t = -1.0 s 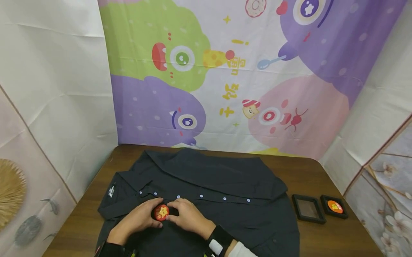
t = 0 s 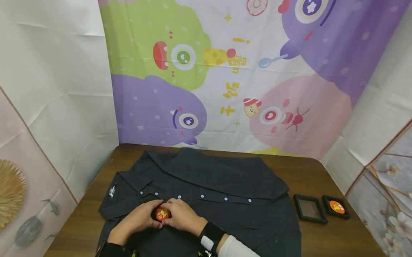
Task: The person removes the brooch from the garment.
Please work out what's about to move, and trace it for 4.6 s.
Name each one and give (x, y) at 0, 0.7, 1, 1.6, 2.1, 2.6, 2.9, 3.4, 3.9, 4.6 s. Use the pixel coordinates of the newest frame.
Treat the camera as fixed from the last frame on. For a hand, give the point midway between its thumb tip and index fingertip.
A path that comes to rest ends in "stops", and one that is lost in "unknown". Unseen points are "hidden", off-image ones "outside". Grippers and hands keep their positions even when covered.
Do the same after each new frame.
round red and yellow brooch: (163, 213) (164, 214) (166, 213) (169, 212) (170, 212) (171, 210) (171, 211) (170, 208) (171, 206) (172, 205)
left hand: (164, 210) (162, 210) (162, 210) (162, 209) (164, 207) (166, 207) (166, 206) (166, 204) (167, 201) (169, 199)
right hand: (162, 211) (162, 212) (164, 212) (166, 211) (168, 210) (169, 208) (169, 208) (168, 207) (168, 205) (170, 203)

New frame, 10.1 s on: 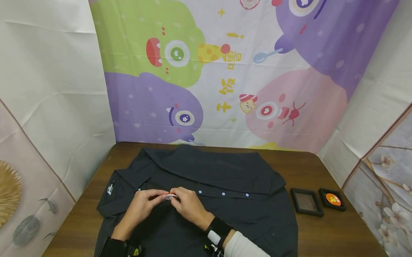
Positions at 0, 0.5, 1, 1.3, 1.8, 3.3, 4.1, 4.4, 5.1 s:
round red and yellow brooch: (170, 196) (172, 197) (173, 198) (173, 198) (173, 200) (172, 200) (175, 200) stops
left hand: (168, 191) (168, 192) (169, 193) (169, 194) (170, 196) (171, 195) (172, 196) (172, 197) (172, 199)

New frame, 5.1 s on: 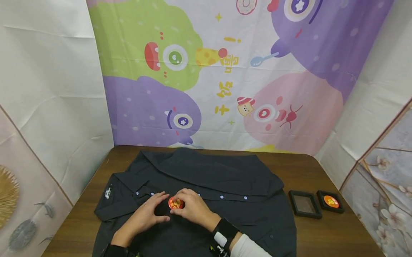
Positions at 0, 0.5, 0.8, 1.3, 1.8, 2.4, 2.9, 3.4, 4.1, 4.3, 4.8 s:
round red and yellow brooch: (176, 203) (177, 204) (178, 204) (180, 203) (183, 201) (188, 198) (193, 195) (197, 194) (201, 191) (203, 190) (206, 192)
right hand: (171, 203) (172, 203) (173, 203) (175, 202) (177, 199) (182, 196) (187, 194) (191, 192) (194, 189) (196, 189) (199, 189)

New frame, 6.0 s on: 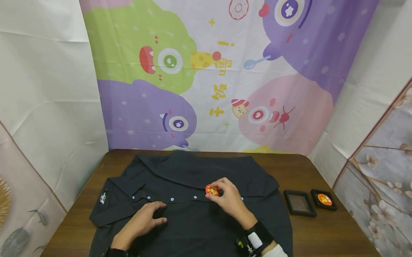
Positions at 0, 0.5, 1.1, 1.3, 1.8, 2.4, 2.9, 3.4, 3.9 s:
round red and yellow brooch: (212, 191) (216, 189) (223, 189) (225, 188) (231, 188) (235, 187) (241, 186) (244, 186) (249, 186)
right hand: (206, 189) (209, 188) (215, 188) (218, 187) (223, 186) (228, 184) (234, 184) (237, 184) (241, 183)

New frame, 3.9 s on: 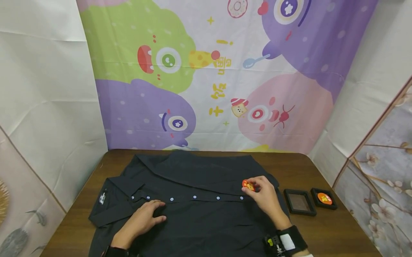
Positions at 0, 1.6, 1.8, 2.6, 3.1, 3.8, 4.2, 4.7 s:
round red and yellow brooch: (248, 186) (264, 187) (266, 187) (273, 190) (280, 192) (284, 193) (288, 193) (293, 195)
right hand: (241, 182) (256, 184) (258, 184) (265, 186) (271, 187) (275, 188) (279, 188) (283, 190)

